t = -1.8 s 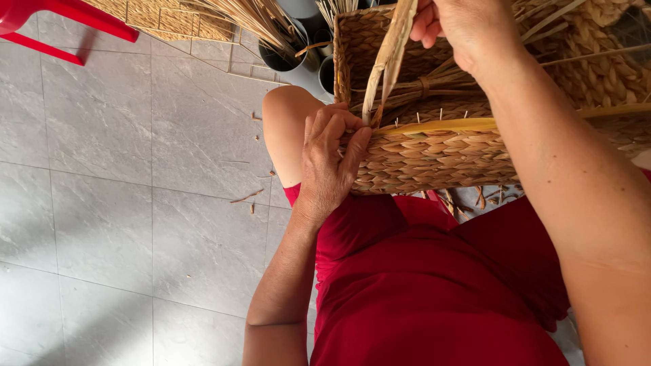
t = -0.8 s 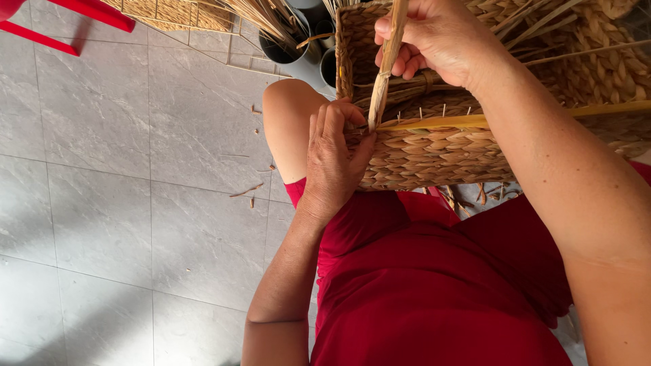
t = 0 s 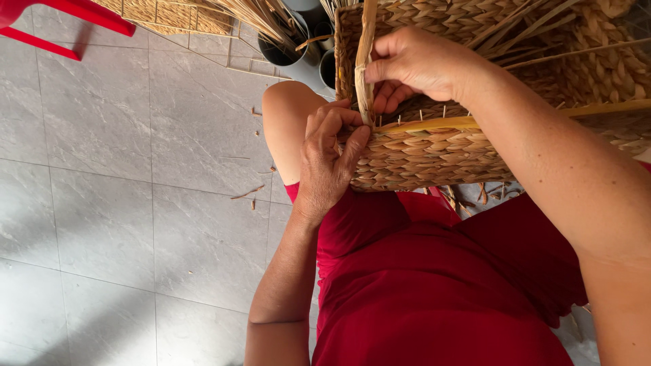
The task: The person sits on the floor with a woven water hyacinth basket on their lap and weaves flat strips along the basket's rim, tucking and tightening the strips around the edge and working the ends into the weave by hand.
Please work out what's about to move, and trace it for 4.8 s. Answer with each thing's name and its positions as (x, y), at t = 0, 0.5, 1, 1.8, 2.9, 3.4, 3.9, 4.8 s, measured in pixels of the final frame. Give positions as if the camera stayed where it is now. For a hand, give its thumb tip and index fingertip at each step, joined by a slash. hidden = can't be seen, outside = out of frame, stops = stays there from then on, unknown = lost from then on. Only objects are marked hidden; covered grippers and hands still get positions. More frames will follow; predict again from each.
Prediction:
woven water hyacinth basket: (458, 107) (495, 90) (496, 90) (500, 84) (501, 75) (493, 85) (496, 94) (466, 106)
flat dried water hyacinth strip: (365, 46) (366, 60) (366, 69) (496, 251) (550, 140) hidden hidden (386, 50)
left hand: (366, 129)/(361, 126) (366, 124)/(362, 123) (367, 131)/(361, 125) (369, 127)/(362, 124) (385, 141)/(387, 119) (385, 124)/(389, 120) (387, 133)/(389, 121) (384, 141)/(374, 125)
right hand: (362, 71)/(357, 78) (388, 145)/(397, 135) (392, 164)/(395, 166) (427, 234)/(421, 216) (528, 154)/(472, 160) unknown

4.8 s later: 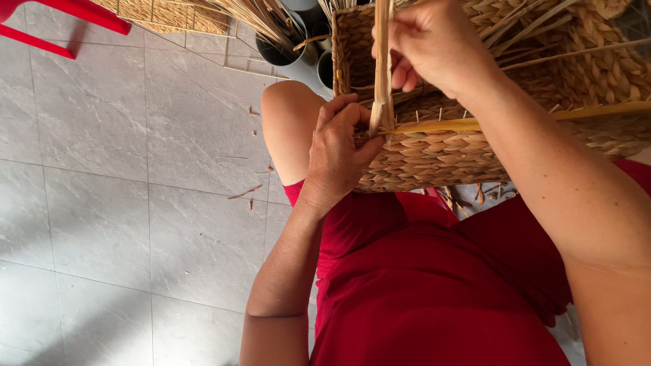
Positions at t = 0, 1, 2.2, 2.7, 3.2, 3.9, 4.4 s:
woven water hyacinth basket: (463, 107) (491, 90) (497, 84) (488, 91) (491, 98) (457, 115) (492, 93)
flat dried water hyacinth strip: (384, 51) (401, 197) (488, 268) (446, 134) (416, 40) (387, 53) (387, 71)
left hand: (381, 141)/(372, 126) (375, 121)/(368, 126) (383, 139)/(388, 130) (386, 133)/(381, 125) (382, 140)/(379, 126) (382, 148)/(376, 121) (380, 124)/(374, 120)
right hand: (386, 24)/(379, 39) (437, 270)/(441, 272) (443, 252)/(435, 242) unknown

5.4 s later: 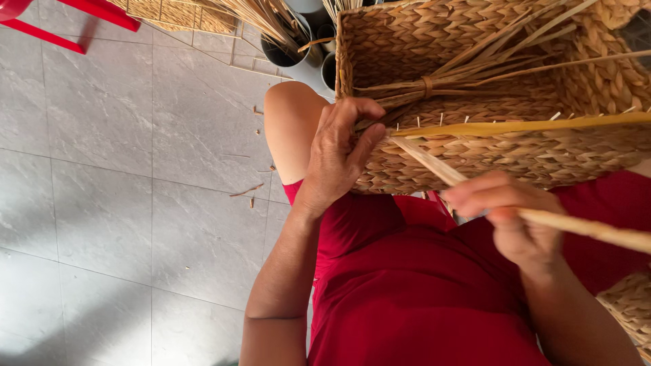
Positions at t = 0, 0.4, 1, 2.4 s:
flat dried water hyacinth strip: (524, 215) (512, 248) (525, 246) (429, 42)
left hand: (383, 130)/(379, 119) (381, 142)/(390, 131) (394, 146)/(388, 134) (394, 133)/(399, 126)
right hand: (498, 208)/(467, 210) (490, 248)/(467, 239) (509, 245)/(478, 236) outside/(430, 5)

